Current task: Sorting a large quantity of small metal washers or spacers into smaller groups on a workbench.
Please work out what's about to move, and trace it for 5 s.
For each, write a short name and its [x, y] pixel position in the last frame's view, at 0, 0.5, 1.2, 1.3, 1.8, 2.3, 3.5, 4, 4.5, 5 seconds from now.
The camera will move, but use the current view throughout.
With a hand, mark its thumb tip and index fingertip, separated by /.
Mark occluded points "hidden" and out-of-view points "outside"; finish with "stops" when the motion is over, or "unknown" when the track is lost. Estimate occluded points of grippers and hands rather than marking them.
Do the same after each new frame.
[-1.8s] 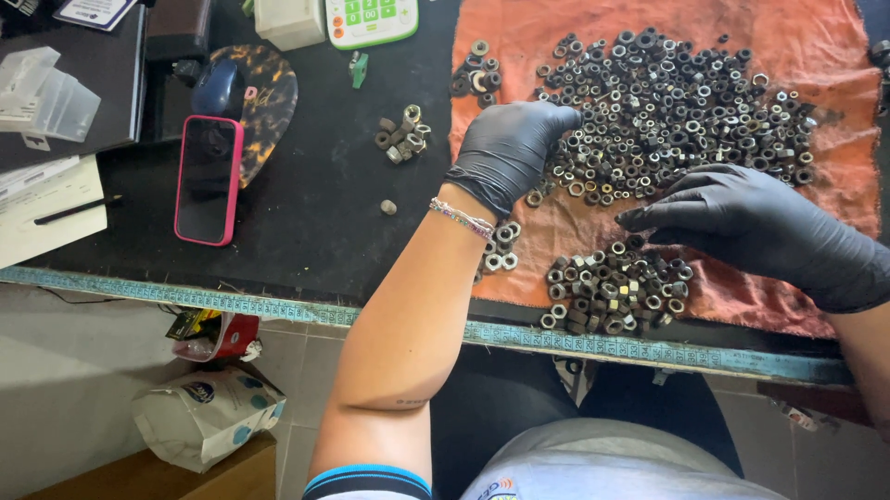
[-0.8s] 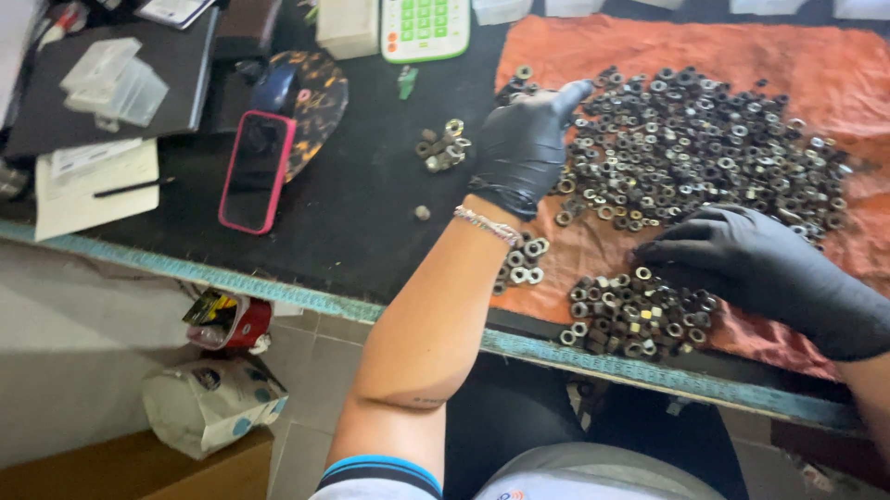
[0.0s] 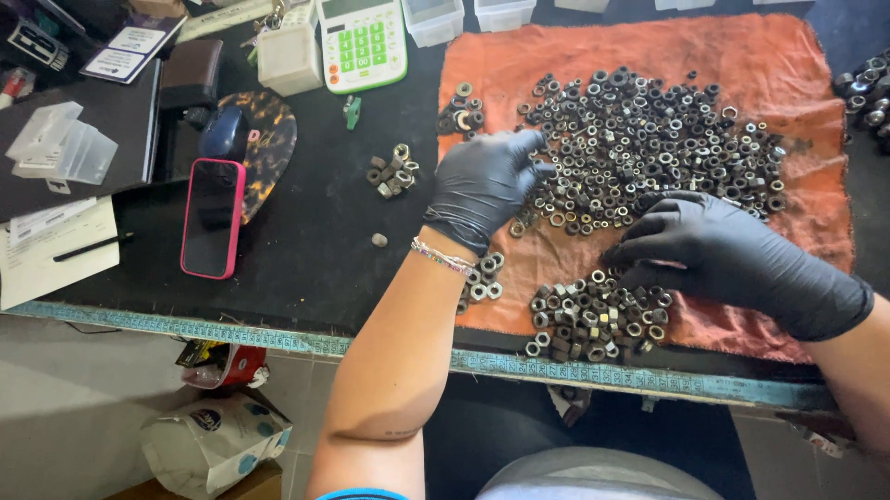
left hand: [543, 163]/[541, 144] [527, 194]/[543, 179] [538, 193]/[550, 189] [543, 195]/[555, 192] [568, 187]/[573, 179] [598, 262]/[620, 268] [586, 258]/[631, 267] [593, 261]/[629, 266] [581, 171]/[576, 170] [527, 188]/[537, 169]
right hand: [624, 282]/[603, 268] [638, 264]/[629, 245] [640, 266]/[624, 236] [640, 266]/[620, 236] [636, 259]/[624, 243] [649, 257]/[631, 236] [637, 254]/[621, 241] [643, 255]/[625, 239] [855, 164]/[854, 179] [642, 252]/[629, 239]

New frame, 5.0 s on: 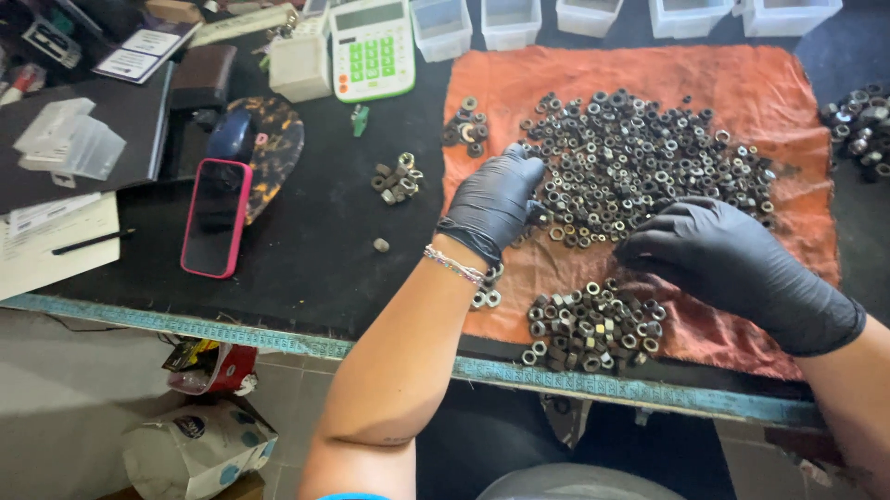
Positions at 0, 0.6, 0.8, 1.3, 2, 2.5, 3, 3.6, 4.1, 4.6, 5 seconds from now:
left hand: [526, 201]/[536, 184] [530, 193]/[552, 182] [530, 197]/[569, 178] [564, 232]/[593, 186] [574, 213]/[569, 206] [581, 226]/[603, 215] [578, 198]/[610, 191] [572, 200]/[581, 191] [573, 211]/[590, 188] [575, 206]/[597, 189] [574, 199]/[580, 197]
right hand: [635, 268]/[623, 254] [656, 233]/[645, 208] [658, 225]/[650, 186] [657, 245]/[655, 165] [667, 209]/[667, 195] [647, 242]/[630, 213] [639, 241]/[623, 232] [732, 240]/[722, 205] unknown

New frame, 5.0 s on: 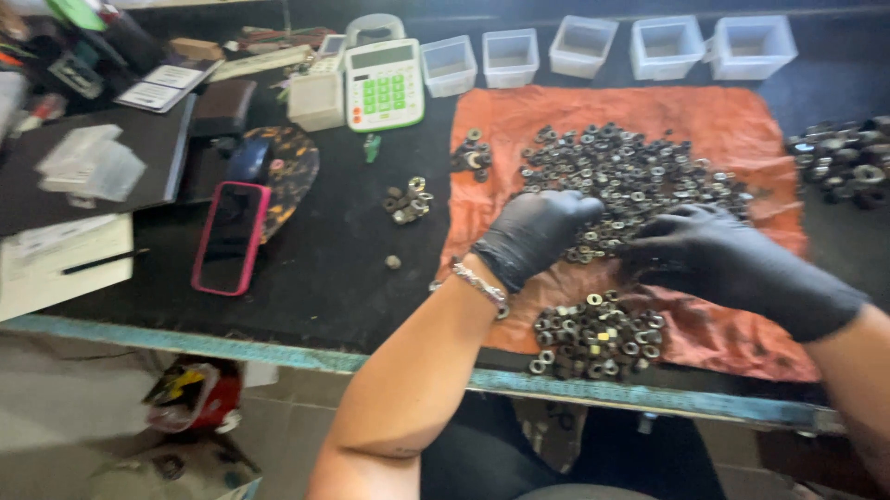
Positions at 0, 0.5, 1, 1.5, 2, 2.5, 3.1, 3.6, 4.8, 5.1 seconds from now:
shiny silver cap nut: hidden hidden hidden [603, 267] [594, 269] [590, 261] stops
left hand: [576, 221]/[582, 219] [574, 238]/[589, 221] [598, 255]/[581, 236] [599, 268]/[607, 258] [587, 263]/[591, 262] [603, 258]/[586, 250] [612, 264]/[588, 252] [621, 272]/[591, 253] [599, 262]/[591, 258] [620, 267]/[587, 257]
right hand: [639, 282]/[617, 263] [638, 267]/[632, 254] [664, 256]/[664, 236] [654, 289]/[635, 272] [636, 312]/[623, 301] [621, 309]/[611, 294] [626, 304]/[611, 289] [625, 305]/[617, 286] [633, 304]/[613, 278] [620, 308]/[615, 294]

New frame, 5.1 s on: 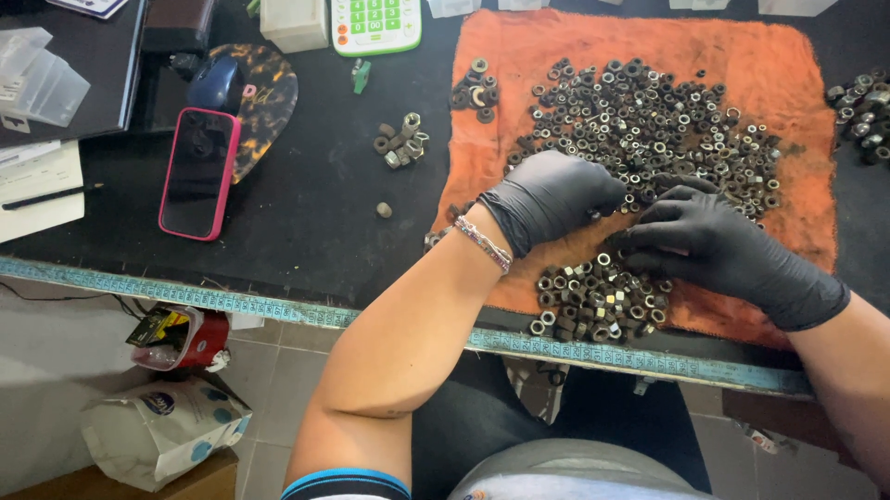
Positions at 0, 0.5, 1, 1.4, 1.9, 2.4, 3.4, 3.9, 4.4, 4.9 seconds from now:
shiny silver cap nut: [595, 214] [594, 215] [607, 224] [609, 223] [626, 229] [701, 197] [869, 127] hidden hidden hidden
left hand: [635, 221]/[597, 209] [600, 209]/[601, 209] [596, 221]/[597, 217] [596, 224]/[607, 215] [621, 243]/[628, 219] [643, 250]/[643, 223] [630, 268]/[649, 265] [631, 270]/[633, 259] [641, 257]/[640, 251] [640, 268]/[650, 250]
right hand: [629, 266]/[624, 250] [629, 280]/[621, 263] [653, 258]/[645, 237] [632, 272]/[624, 256] [661, 236]/[661, 214] [669, 226]/[660, 215] [811, 116]/[827, 93] [767, 139]/[766, 127] [753, 151]/[751, 132] [728, 169]/[722, 153]

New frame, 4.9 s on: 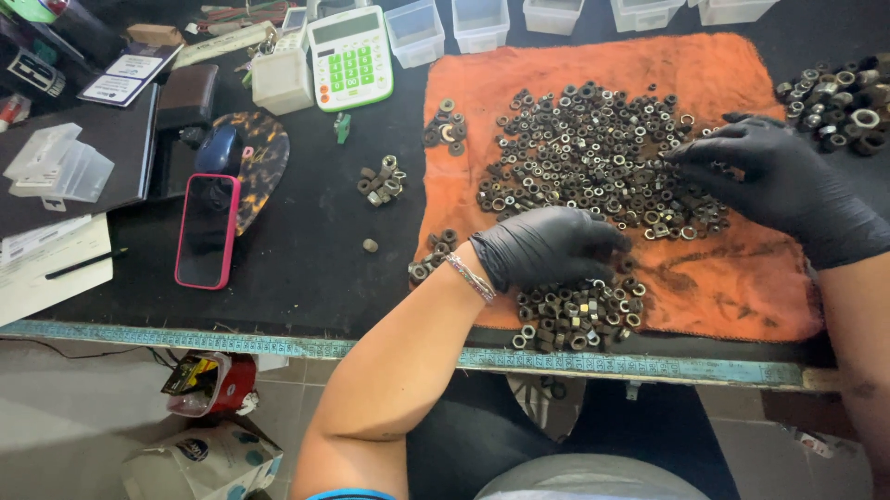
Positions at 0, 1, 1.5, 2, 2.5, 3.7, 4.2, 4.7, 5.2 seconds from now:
left hand: [609, 276]/[618, 258] [616, 313]/[633, 277] [578, 216]/[584, 194] [521, 198]/[523, 173] [523, 197]/[529, 186] [601, 199]/[605, 171] [586, 163]/[611, 158] [591, 197]/[604, 147] [590, 189]/[600, 151]
right hand: [683, 174]/[675, 159] [674, 198]/[662, 183] [650, 199]/[635, 155] [652, 178]/[640, 149] [663, 167]/[655, 139] [648, 166]/[651, 151] [648, 152]/[641, 145] [636, 156]/[632, 148] [632, 175]/[635, 162]

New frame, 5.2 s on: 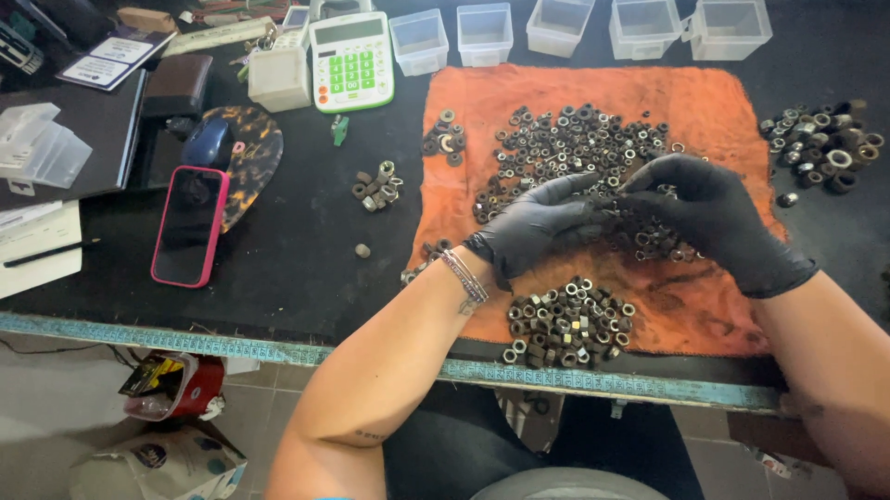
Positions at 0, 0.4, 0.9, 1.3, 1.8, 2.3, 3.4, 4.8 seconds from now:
dark hex nut: hidden hidden hidden [612, 177] [596, 207] [591, 223] outside outside
left hand: [589, 210]/[599, 174] [590, 189]/[612, 191] [584, 170]/[612, 178] [583, 166]/[618, 178] [592, 170]/[622, 190] [598, 170]/[631, 196] [595, 173]/[634, 196] [591, 178]/[619, 188]
right hand: [630, 200]/[634, 187] [619, 202]/[614, 190] [624, 222]/[620, 199] [624, 220]/[627, 181] [615, 233]/[619, 212] [597, 248]/[601, 235] outside outside

